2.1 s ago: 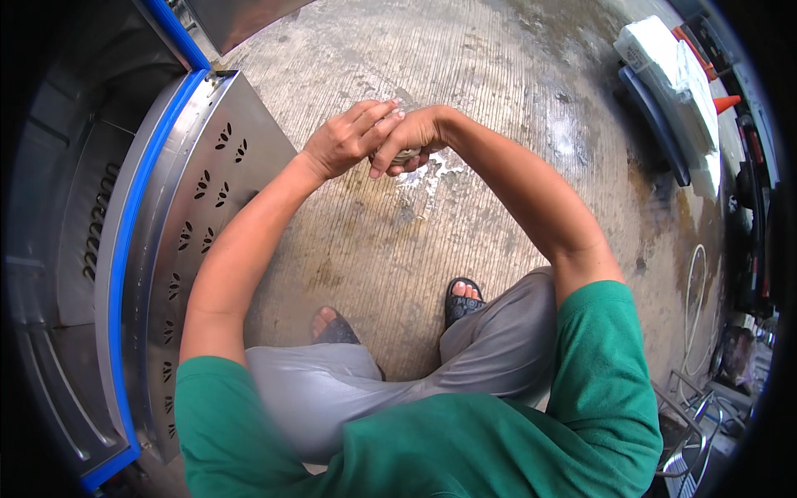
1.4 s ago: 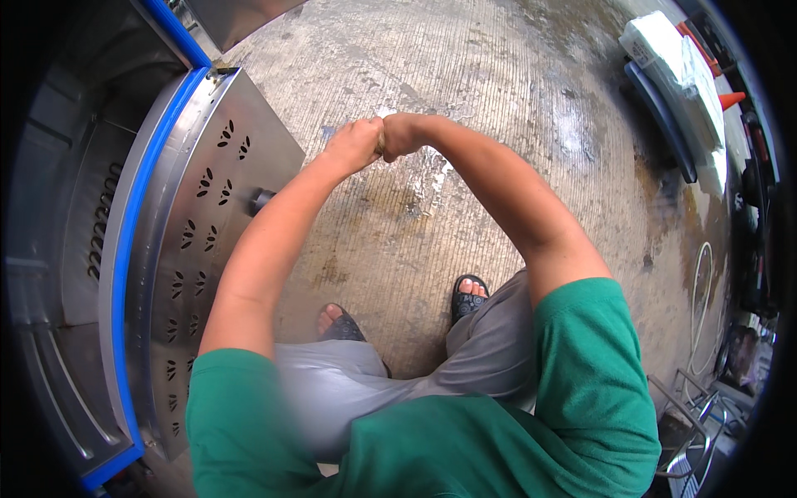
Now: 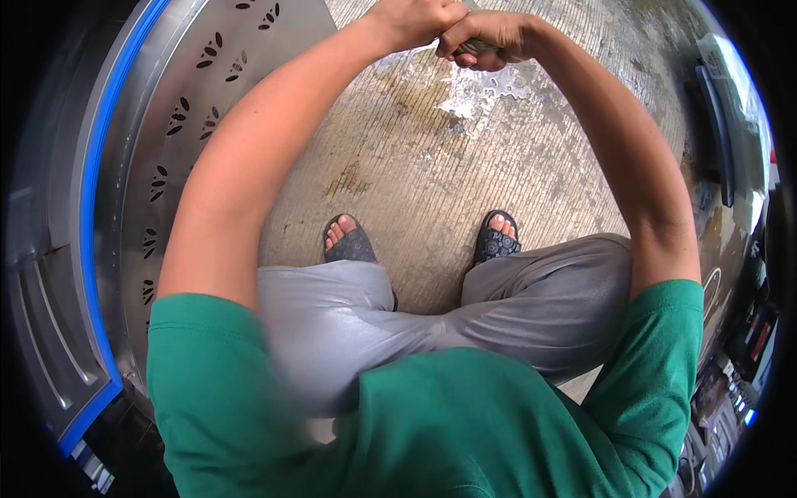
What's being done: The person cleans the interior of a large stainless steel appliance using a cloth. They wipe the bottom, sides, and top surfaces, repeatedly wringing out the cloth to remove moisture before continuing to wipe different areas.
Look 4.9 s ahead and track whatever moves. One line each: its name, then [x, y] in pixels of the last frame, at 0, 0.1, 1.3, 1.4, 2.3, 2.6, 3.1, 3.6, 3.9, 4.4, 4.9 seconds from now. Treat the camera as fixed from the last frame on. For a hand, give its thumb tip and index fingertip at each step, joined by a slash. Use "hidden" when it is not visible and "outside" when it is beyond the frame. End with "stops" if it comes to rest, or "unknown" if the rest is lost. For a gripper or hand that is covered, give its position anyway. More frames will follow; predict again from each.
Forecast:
beige cleaning cloth: [471, 40] [468, 50] hidden hidden hidden hidden [467, 24] outside outside outside [438, 3]
left hand: [443, 25]/[447, 16] [442, 28]/[443, 24] [440, 30]/[430, 26] [439, 22]/[436, 13] [489, 23]/[490, 17] [477, 29]/[475, 24] [457, 23]/[447, 20] outside outside outside outside
right hand: [443, 58]/[460, 60] [442, 63]/[456, 63] [455, 30]/[459, 31] [450, 27]/[455, 28] [471, 51]/[497, 57] [473, 39]/[483, 40] [475, 24]/[478, 24] outside/[472, 2] [469, 6]/[483, 8] [440, 33]/[428, 49] [451, 16]/[445, 20]

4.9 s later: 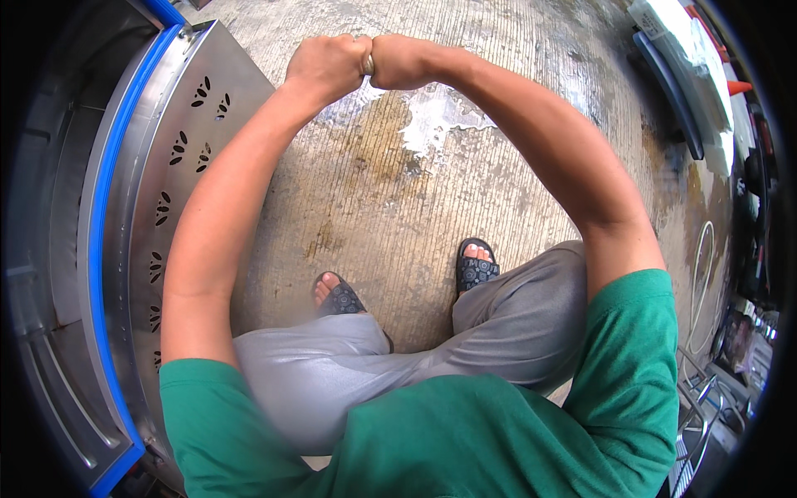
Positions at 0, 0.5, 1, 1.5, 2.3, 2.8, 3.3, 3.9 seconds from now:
beige cleaning cloth: [369, 62] [372, 88] [368, 65] [623, 164] [707, 286] [701, 191] [605, 38] [50, 128]
left hand: [353, 58]/[355, 53] [360, 92]/[357, 91] [361, 78]/[357, 65] [279, 191]/[281, 190] [369, 46]/[368, 88] [195, 42]/[229, 71] [38, 270]/[62, 257] [39, 152]/[61, 147]
right hand: [382, 73]/[378, 77] [387, 82]/[384, 80] [383, 70]/[379, 60] [610, 161]/[617, 185] [717, 280]/[703, 278] [719, 193]/[702, 190] [623, 25]/[620, 37] unknown

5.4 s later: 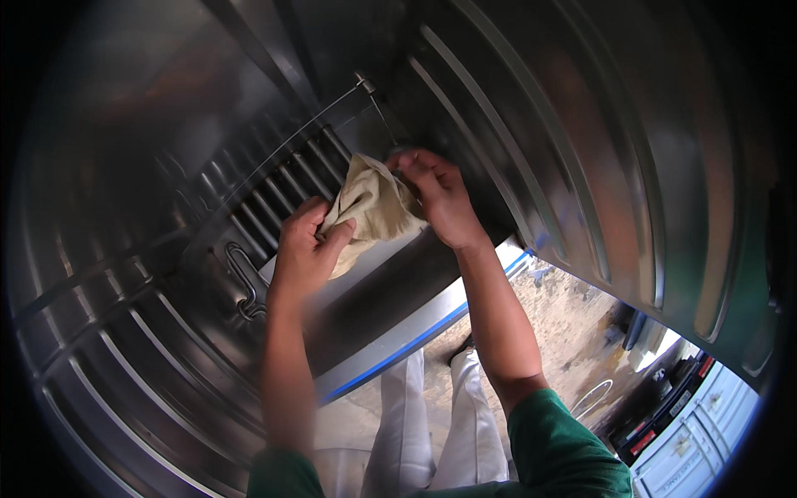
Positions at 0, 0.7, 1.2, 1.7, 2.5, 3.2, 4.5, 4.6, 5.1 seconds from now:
beige cleaning cloth: [370, 208] [322, 119] [372, 114] hidden hidden [434, 198] [407, 266] [431, 235] hidden
steel float ball on a rod: [403, 162] [415, 174] [422, 183] [426, 183] [421, 180] [411, 177] [409, 168] stops
left hand: [347, 222]/[339, 225] [341, 127]/[320, 129] [374, 139]/[369, 127] [400, 144]/[393, 130] [380, 171]/[383, 165] [403, 133]/[412, 147] [398, 142]/[398, 143] stops
right hand: [406, 168]/[390, 172] [392, 135]/[398, 137] [398, 150]/[400, 147] [396, 148]/[401, 145] [392, 141]/[397, 142] [427, 220]/[426, 211] [438, 258]/[441, 259] [453, 231]/[454, 233] [430, 219]/[430, 210]

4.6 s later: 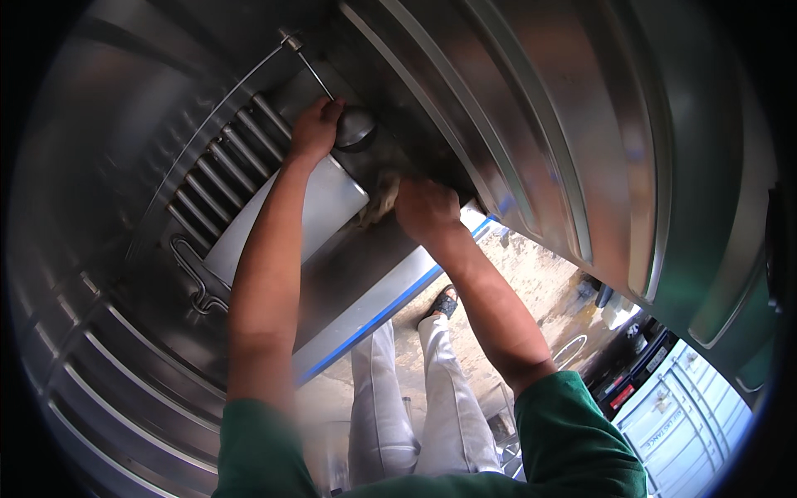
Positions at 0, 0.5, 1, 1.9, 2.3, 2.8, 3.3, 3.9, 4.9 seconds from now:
beige cleaning cloth: [380, 202] hidden hidden [278, 140] [289, 91] [304, 88] [337, 84] stops
steel float ball on a rod: [354, 128] [355, 127] [348, 120] [337, 121] [337, 121] [337, 121] [337, 121] [336, 123] [371, 149]
left hand: [341, 102]/[341, 103] [343, 97]/[336, 99] [339, 100]/[331, 94] [257, 142]/[277, 118] [329, 106]/[276, 88] [307, 117]/[309, 83] [318, 76]/[337, 79] [316, 73]/[334, 76] [360, 93]/[357, 92]
right hand: [404, 197]/[406, 198] [381, 182]/[382, 172] [387, 175]/[385, 164] [301, 151]/[304, 101] [393, 207]/[395, 190] [385, 217]/[385, 201] [401, 182]/[396, 163] [373, 107]/[370, 108] [372, 147]/[368, 131]

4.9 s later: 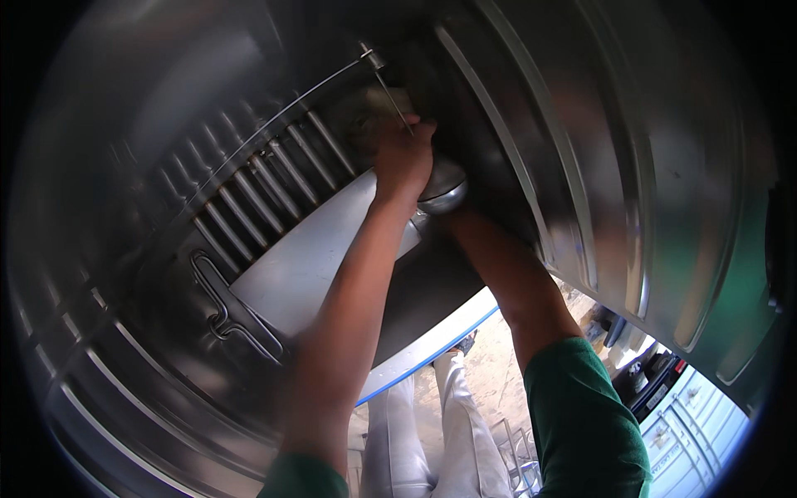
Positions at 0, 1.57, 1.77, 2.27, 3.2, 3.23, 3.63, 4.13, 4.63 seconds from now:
beige cleaning cloth: [384, 110] [485, 248] [524, 269] [636, 353] [597, 286] [590, 277] [558, 256] [577, 242] [575, 264]
steel float ball on a rod: [440, 186] [403, 163] [403, 156] [403, 156] [403, 156] [403, 156] hidden hidden hidden
left hand: [427, 123]/[420, 122] [437, 189]/[417, 158] [481, 284]/[482, 213] [588, 338]/[611, 312] [610, 291]/[620, 288] [603, 282]/[612, 279] [559, 278]/[566, 236] [587, 255]/[589, 246] [584, 270]/[593, 249]
right hand: [415, 178]/[412, 160] [521, 284]/[516, 267] [573, 313]/[571, 291] [673, 392]/[673, 381] [586, 324]/[593, 289] [576, 312]/[583, 284] [568, 271]/[567, 258] [583, 262]/[589, 244] [600, 294]/[577, 259]

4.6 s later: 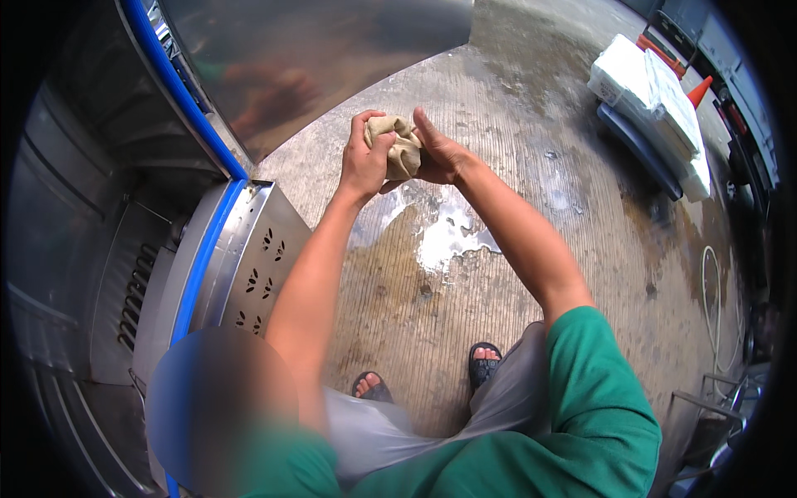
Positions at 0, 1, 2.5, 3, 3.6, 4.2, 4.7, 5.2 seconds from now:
beige cleaning cloth: [396, 144] [419, 210] [394, 192] [409, 211] [403, 206] [402, 214] [393, 187] [411, 189]
left hand: [390, 132]/[376, 112] [400, 201]/[417, 177] [387, 197]/[392, 177] [391, 192]/[403, 179] [391, 201]/[391, 196] [392, 223]/[389, 221] [384, 192]/[395, 172] [400, 186]/[413, 169]
right hand: [414, 110]/[368, 136] [394, 228]/[408, 223] [394, 215]/[402, 216] [387, 217]/[393, 226] [397, 232]/[411, 228] [409, 218]/[414, 216] [393, 212]/[407, 215] [397, 201]/[415, 212]

